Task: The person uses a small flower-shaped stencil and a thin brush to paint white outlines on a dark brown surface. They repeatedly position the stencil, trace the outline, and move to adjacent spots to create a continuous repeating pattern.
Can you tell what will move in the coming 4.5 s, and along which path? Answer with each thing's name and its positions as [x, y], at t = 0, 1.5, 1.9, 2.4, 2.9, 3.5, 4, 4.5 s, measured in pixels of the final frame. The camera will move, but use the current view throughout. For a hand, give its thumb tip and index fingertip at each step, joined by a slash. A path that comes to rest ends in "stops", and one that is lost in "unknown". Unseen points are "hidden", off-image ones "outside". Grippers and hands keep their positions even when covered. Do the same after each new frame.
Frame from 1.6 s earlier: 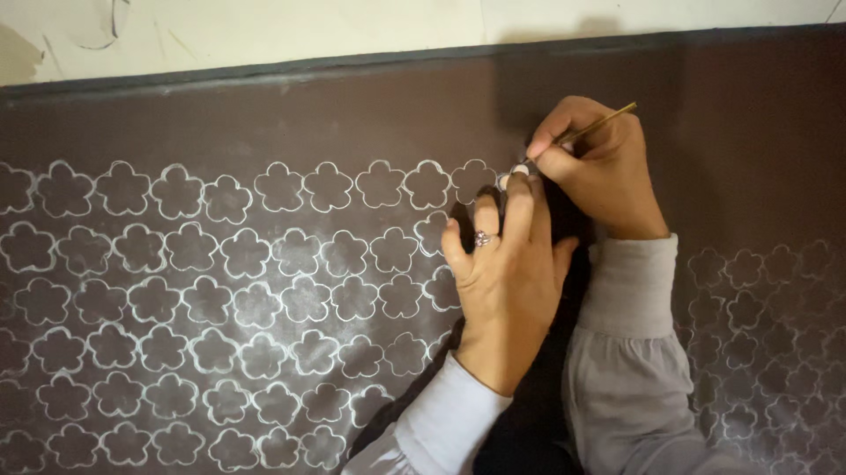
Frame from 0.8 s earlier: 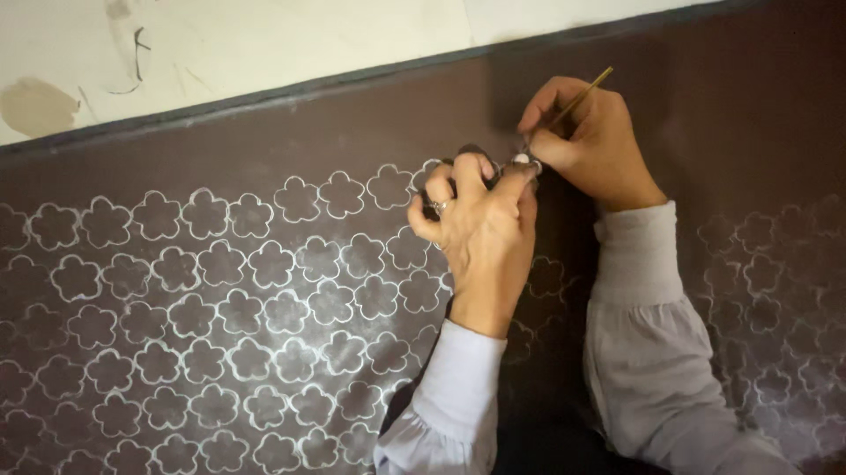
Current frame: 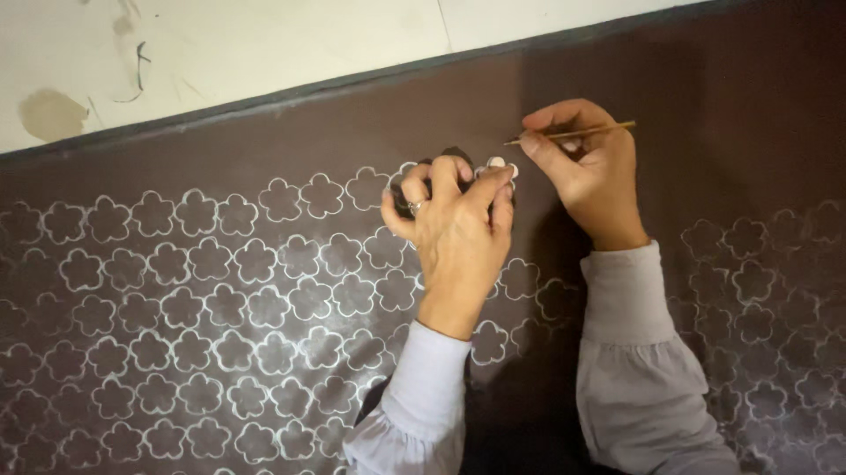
thin gold brush: [570, 133] [556, 127] [558, 122] [561, 125] [562, 124] [562, 123] [553, 124] [544, 122]
left hand: [509, 192]/[511, 177] [497, 195]/[503, 169] [495, 199]/[503, 171] [495, 193]/[505, 170] [494, 193]/[504, 170] [493, 196]/[506, 171] [523, 219]/[494, 158] [532, 218]/[497, 159]
right hand: [529, 140]/[534, 127] [516, 142]/[538, 142] [519, 136]/[534, 136] [527, 146]/[541, 144] [523, 138]/[539, 138] [527, 141]/[537, 140] [515, 138]/[528, 137] [505, 130]/[516, 132]

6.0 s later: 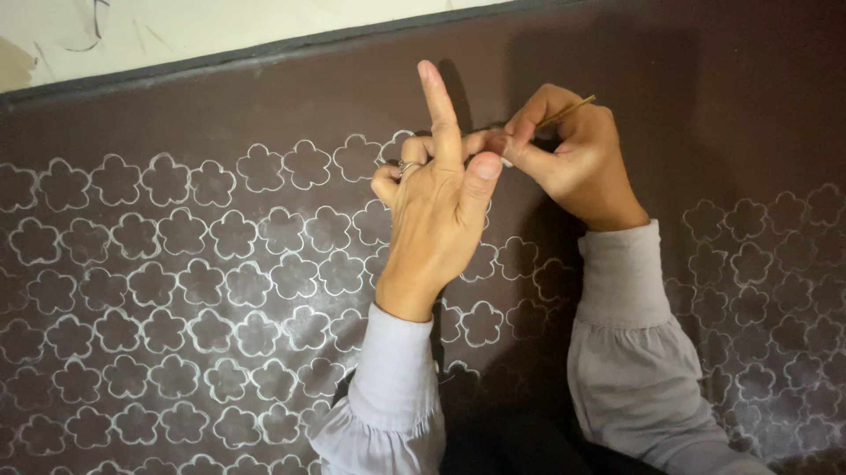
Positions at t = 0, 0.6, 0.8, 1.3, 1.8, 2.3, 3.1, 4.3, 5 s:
small white flower-shaped stencil: [500, 152] [497, 148] [494, 151] [495, 150] [498, 149] [505, 147] [502, 149] [352, 124] [358, 120]
thin gold brush: [543, 125] [540, 129] [542, 131] [550, 131] [556, 126] [564, 121] [605, 94] [558, 118] [546, 124]
left hand: [493, 155]/[418, 77] [501, 149]/[432, 72] [499, 148]/[439, 68] [491, 168]/[461, 76] [496, 160]/[482, 87] [486, 168]/[508, 151] [488, 173]/[509, 165] [346, 126]/[331, 109] [354, 122]/[339, 104]
right hand: [502, 140]/[521, 140] [496, 150]/[523, 152] [496, 153]/[524, 153] [505, 150]/[531, 153] [510, 144]/[534, 145] [521, 143]/[544, 143] [556, 101]/[588, 97] [515, 134]/[519, 121] [502, 139]/[503, 137]

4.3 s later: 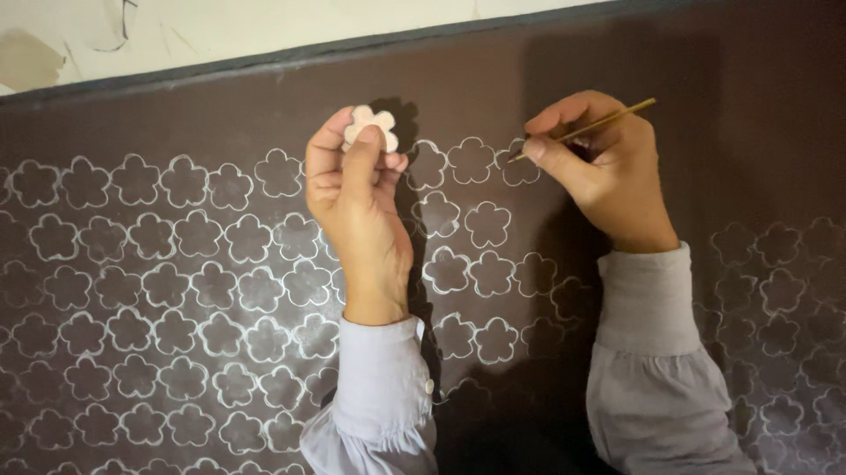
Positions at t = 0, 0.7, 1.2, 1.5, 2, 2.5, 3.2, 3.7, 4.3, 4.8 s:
small white flower-shaped stencil: [371, 131] [378, 127] [387, 124] [536, 212] [533, 211] [531, 215] [539, 199] [533, 181] [576, 156] [562, 158]
thin gold brush: [582, 131] [568, 136] [704, 89] [727, 96] [726, 96] [725, 98] [719, 97] [675, 102] [723, 102] [672, 116]
left hand: [366, 132]/[351, 114] [374, 128]/[359, 110] [384, 127]/[368, 103] [525, 216]/[536, 197] [540, 216]/[526, 189] [535, 248]/[531, 200] [535, 226]/[534, 193] [538, 202]/[532, 166] [575, 173]/[575, 143] [556, 182]/[552, 151]
right hand: [536, 146]/[541, 132] [522, 150]/[523, 148] [677, 69]/[704, 65] [715, 71]/[740, 77] [712, 68]/[738, 73] [709, 69]/[741, 77] [706, 74]/[735, 78] [670, 79]/[690, 80] [700, 82]/[725, 79] [625, 120]/[651, 104]

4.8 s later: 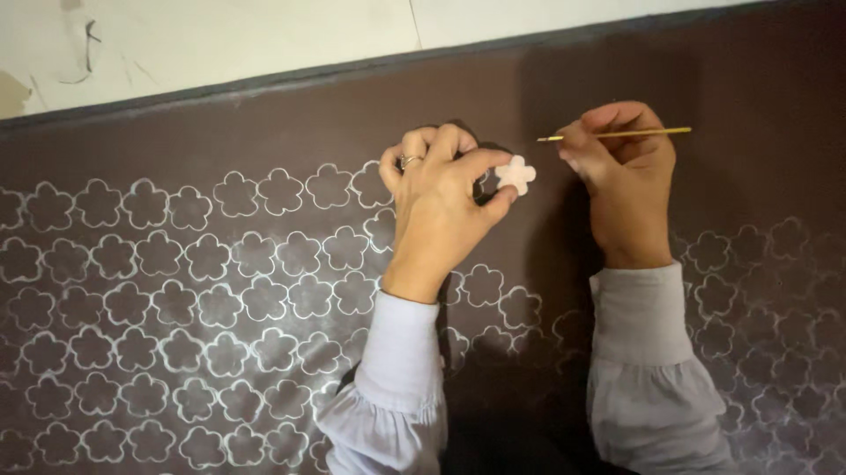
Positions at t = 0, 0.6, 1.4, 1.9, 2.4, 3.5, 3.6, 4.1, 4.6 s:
thin gold brush: [615, 135] [607, 132] [625, 128] [621, 130] [626, 130] [626, 133] [628, 132] [639, 127] [622, 132]
left hand: [512, 196]/[505, 167] [514, 194]/[498, 167] [510, 183]/[501, 160] [511, 188]/[505, 165] [515, 207]/[511, 158] [506, 185]/[508, 173] [497, 192]/[506, 183] [485, 202]/[506, 179] [506, 233]/[521, 192]
right hand: [574, 138]/[596, 123] [566, 134]/[582, 120] [588, 117]/[590, 105] [582, 128]/[582, 113] [592, 125]/[590, 108] [589, 129]/[585, 115] [590, 128]/[588, 115] [596, 125]/[623, 118] [581, 136]/[610, 129]

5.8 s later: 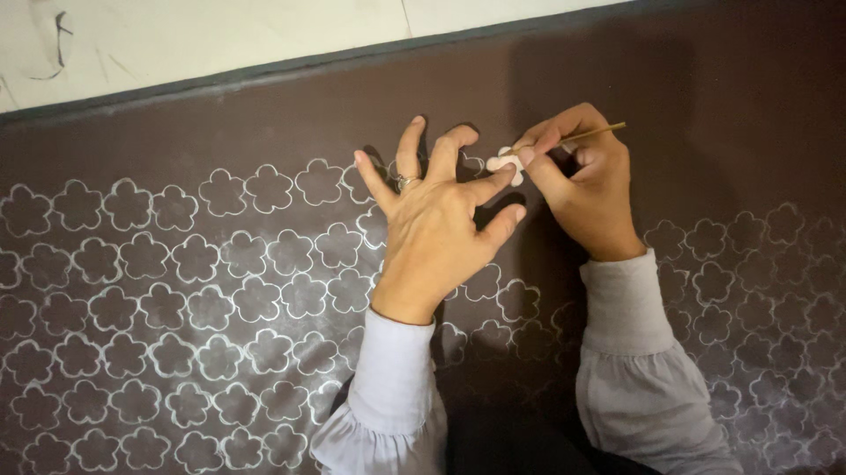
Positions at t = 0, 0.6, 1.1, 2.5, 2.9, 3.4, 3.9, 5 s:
thin gold brush: [564, 139] [556, 143] [558, 139] [561, 137] [551, 141] [544, 148] [599, 125] [547, 159]
left hand: [522, 215]/[515, 179] [518, 217]/[514, 178] [518, 218]/[511, 178] [515, 220]/[512, 178] [511, 224]/[513, 178] [512, 224]/[511, 184] [493, 191]/[511, 175] [466, 185]/[507, 172]
right hand: [527, 150]/[544, 147] [521, 151]/[531, 159] [523, 148]/[530, 154] [523, 148]/[538, 148] [515, 152]/[526, 157] [510, 164]/[521, 170] [560, 133]/[589, 122] [518, 176]/[519, 176]

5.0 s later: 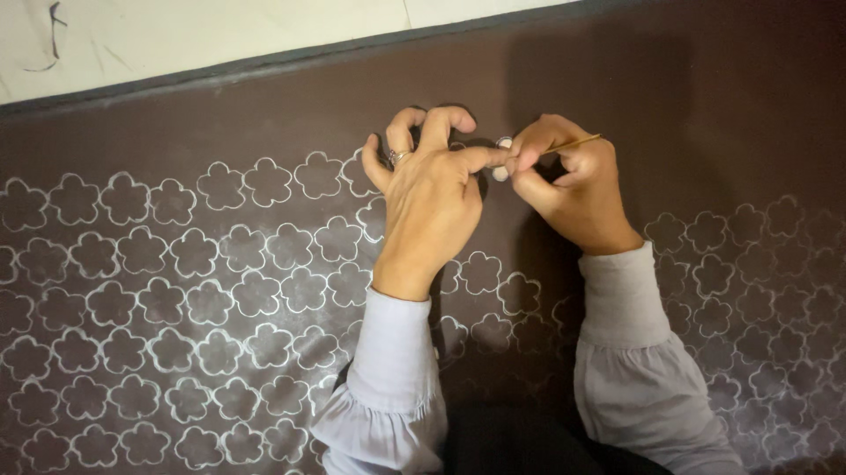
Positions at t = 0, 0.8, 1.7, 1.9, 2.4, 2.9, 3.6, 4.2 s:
thin gold brush: [547, 152] [553, 151] [564, 148] [568, 146] [578, 139] stops
left hand: [466, 179]/[508, 165] [497, 177]/[508, 167] [506, 180]/[503, 173] stops
right hand: [518, 169]/[519, 170] [523, 171]/[529, 170] [531, 170]/[541, 166] [533, 170]/[542, 166] [542, 163]/[557, 158] [547, 154]/[562, 148] [538, 156]/[552, 155] [543, 147]/[559, 148]

